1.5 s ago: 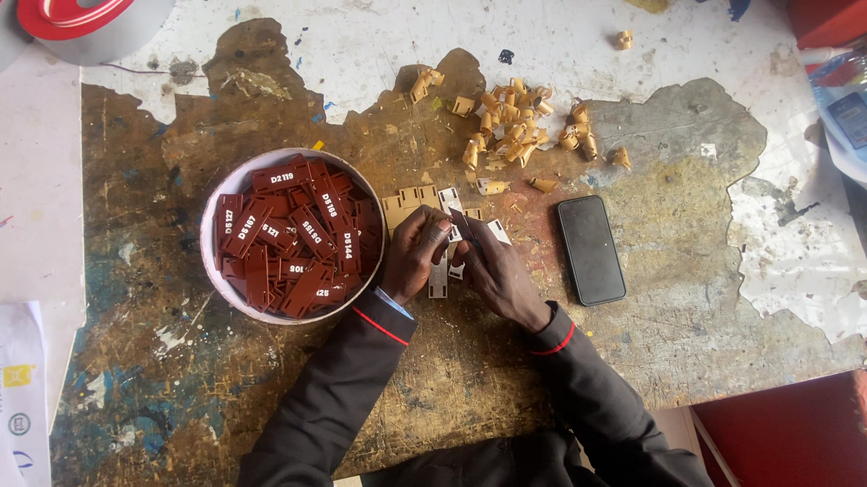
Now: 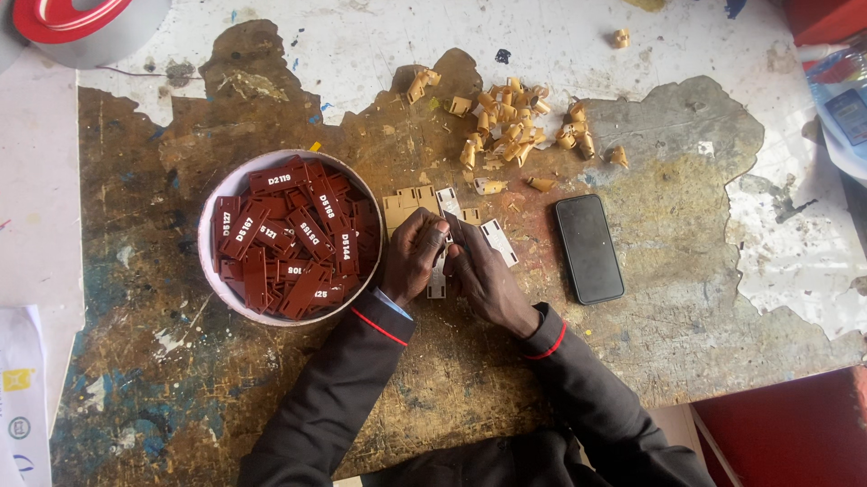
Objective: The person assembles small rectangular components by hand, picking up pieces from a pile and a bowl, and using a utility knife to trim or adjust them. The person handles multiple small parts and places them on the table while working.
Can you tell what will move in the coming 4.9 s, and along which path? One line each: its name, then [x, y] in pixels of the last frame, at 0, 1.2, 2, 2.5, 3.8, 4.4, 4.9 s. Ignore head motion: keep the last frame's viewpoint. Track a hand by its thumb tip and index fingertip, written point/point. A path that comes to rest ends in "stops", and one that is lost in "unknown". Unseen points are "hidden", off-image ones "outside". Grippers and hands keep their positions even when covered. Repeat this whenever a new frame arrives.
maroon numbered tag: [446, 235] [442, 235] [441, 238] [441, 231] [451, 236] [463, 240] [462, 232]
teal and red utility knife: [461, 237] [460, 236] [457, 240] [458, 241] [498, 243] [498, 248] [499, 255]
left hand: [445, 223]/[446, 237] [435, 215]/[440, 226] [437, 215]/[441, 232] [436, 217]/[445, 218] [442, 225]/[473, 213] [456, 237]/[481, 229] [453, 233]/[472, 229]
right hand: [456, 249]/[445, 219] [458, 248]/[443, 238] [451, 249]/[442, 241] [454, 259]/[444, 229] [467, 243]/[476, 220] [469, 241]/[475, 235] [472, 242]/[478, 240]

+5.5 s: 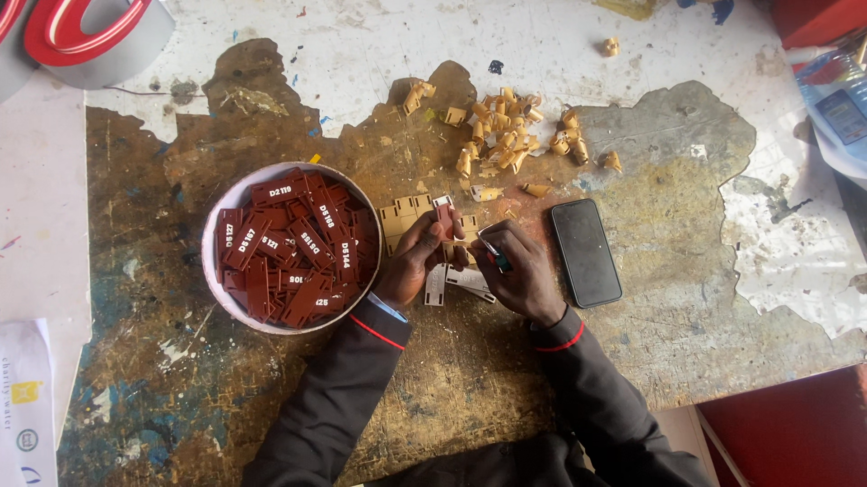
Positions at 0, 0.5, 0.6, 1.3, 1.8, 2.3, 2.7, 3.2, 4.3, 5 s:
maroon numbered tag: [446, 225] [435, 221] [435, 222] [435, 227] [441, 241] stops
teal and red utility knife: [500, 260] [554, 237] [542, 234] [529, 246] [488, 298] [487, 299] [486, 300] [482, 304] stops
curled tan backing paper strip: [467, 242] [451, 196] [448, 187] [424, 120] stops
left hand: [438, 224]/[459, 214] [425, 217]/[444, 203] [425, 216]/[441, 199] [447, 229]/[445, 219] [453, 239]/[458, 246] [455, 239]/[454, 255] [457, 237]/[456, 252] [459, 238]/[461, 250] [452, 235]/[455, 243] [453, 236]/[454, 247]
right hand: [475, 248]/[475, 246] [516, 224]/[524, 224] [499, 231]/[507, 224] [517, 221]/[539, 185] [470, 242]/[460, 263] [468, 245]/[458, 266] [468, 247]/[460, 267] [462, 244]/[459, 267] [467, 250]/[468, 267] [461, 251]/[465, 270]

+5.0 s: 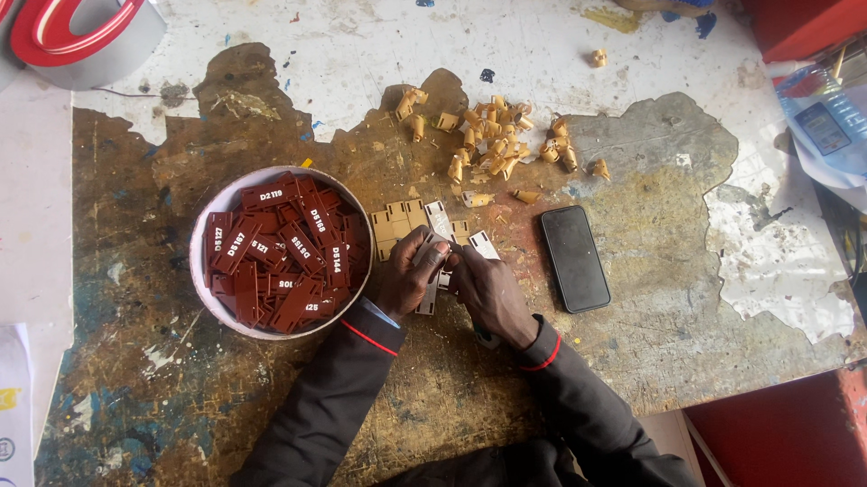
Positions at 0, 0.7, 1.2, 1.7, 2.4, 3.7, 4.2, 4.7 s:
maroon numbered tag: [432, 249] [431, 247] [431, 247] [429, 248] [430, 247] [440, 242] [457, 252] [459, 252]
teal and red utility knife: [478, 314] [476, 313] [476, 313] [472, 314] [472, 314] [476, 268] [492, 266] [498, 266]
left hand: [445, 243]/[446, 254] [445, 241]/[447, 251] [445, 243]/[447, 254] [458, 246]/[457, 260] [449, 244]/[451, 256] [441, 240]/[456, 235] [455, 249]/[478, 245] [459, 261]/[474, 240]
right hand: [453, 259]/[457, 277] [455, 258]/[451, 273] [454, 257]/[451, 275] [451, 259]/[449, 281] [450, 261]/[447, 276] [465, 269]/[459, 265] [460, 252]/[469, 247] [457, 249]/[461, 245]

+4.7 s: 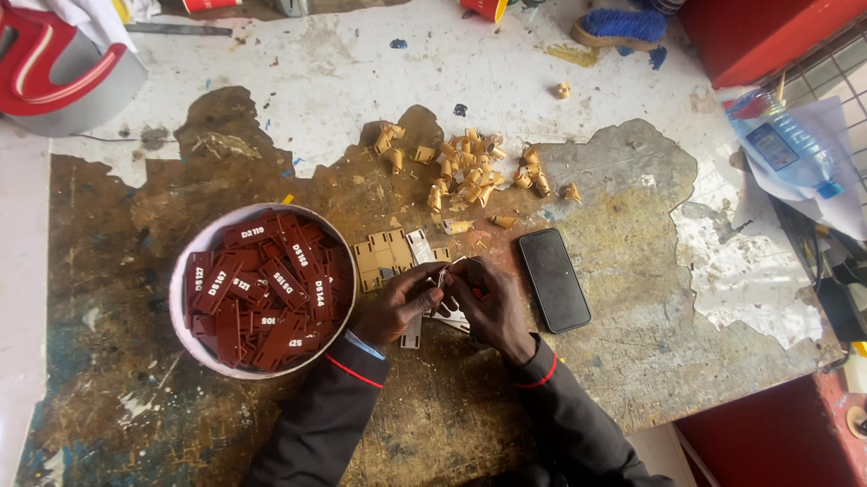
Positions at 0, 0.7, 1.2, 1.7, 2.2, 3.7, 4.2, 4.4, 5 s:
maroon numbered tag: [439, 281] [441, 281] [435, 278] [428, 274] [423, 265] [410, 268] [412, 259] [418, 258] [428, 275]
teal and red utility knife: [477, 294] [476, 293] [479, 294] [477, 293] [479, 296] [502, 296] [490, 281] [478, 266] [473, 276]
left hand: [439, 290]/[453, 268] [441, 288]/[450, 252] [439, 283]/[448, 253] [429, 275]/[437, 244] [416, 265]/[425, 238] [401, 255]/[409, 230] [415, 270]/[414, 233] [418, 270]/[420, 240] [435, 294]/[432, 254]
right hand: [436, 279]/[440, 275] [444, 276]/[446, 272] [442, 275]/[443, 273] [445, 276]/[447, 273] [449, 278]/[451, 277] [526, 242]/[551, 204] [468, 270]/[492, 238] [459, 267]/[464, 238] [450, 275]/[456, 247]

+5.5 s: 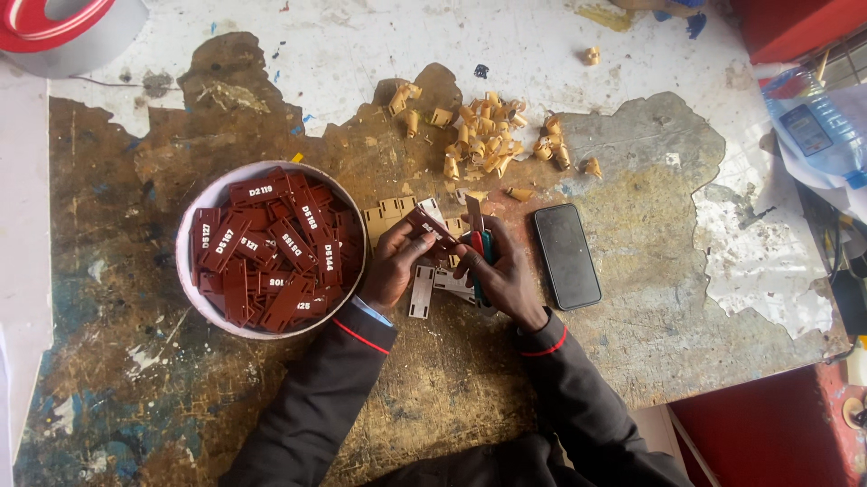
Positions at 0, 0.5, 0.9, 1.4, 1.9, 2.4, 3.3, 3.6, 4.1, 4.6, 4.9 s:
maroon numbered tag: [432, 230] [431, 233] [435, 238] [433, 232] [431, 235] [433, 239] [412, 221] [420, 228] [411, 227] [413, 230] [420, 229]
teal and red utility knife: [480, 246] [471, 259] [465, 259] [461, 259] [454, 256] [452, 262] [469, 264] stops
left hand: [433, 234]/[442, 223] [427, 238]/[442, 237] [431, 235]/[443, 242] [431, 237]/[443, 242] [428, 238]/[436, 245] [428, 236]/[442, 242] [426, 230]/[428, 214] [438, 238]/[438, 226] [435, 233]/[431, 229] [437, 237]/[435, 232] [441, 236]/[439, 222]
right hand: [460, 250]/[465, 219] [454, 257]/[450, 259] [448, 257]/[453, 268] [452, 263]/[452, 269] [448, 269]/[450, 269] [445, 271]/[441, 275] [450, 270]/[454, 264] [450, 256]/[459, 262] [449, 261]/[457, 268] stops

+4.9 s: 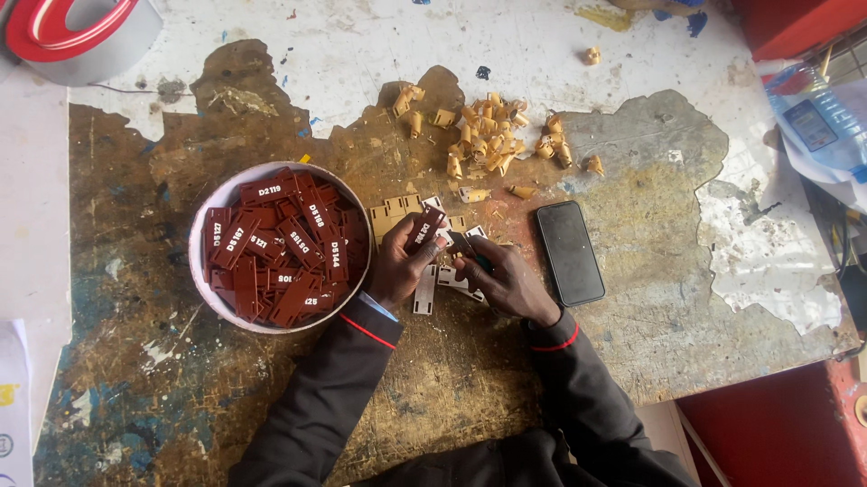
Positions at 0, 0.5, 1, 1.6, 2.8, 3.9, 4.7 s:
maroon numbered tag: [424, 230] [434, 230] [441, 241] [437, 244] [436, 247] [440, 245] [445, 235]
teal and red utility knife: [477, 258] [473, 258] [467, 255] [473, 259] [468, 256] [469, 258] [495, 250]
left hand: [445, 236]/[443, 223] [435, 237]/[449, 218] [448, 248]/[461, 231] [451, 248]/[454, 239] [450, 250]/[453, 247] [449, 252]/[447, 221] [455, 248]/[448, 220]
right hand: [456, 260]/[460, 268] [455, 260]/[457, 271] [460, 256]/[465, 279] [464, 256]/[463, 275] [462, 259]/[470, 270] [463, 260]/[480, 275] [470, 249]/[473, 224]

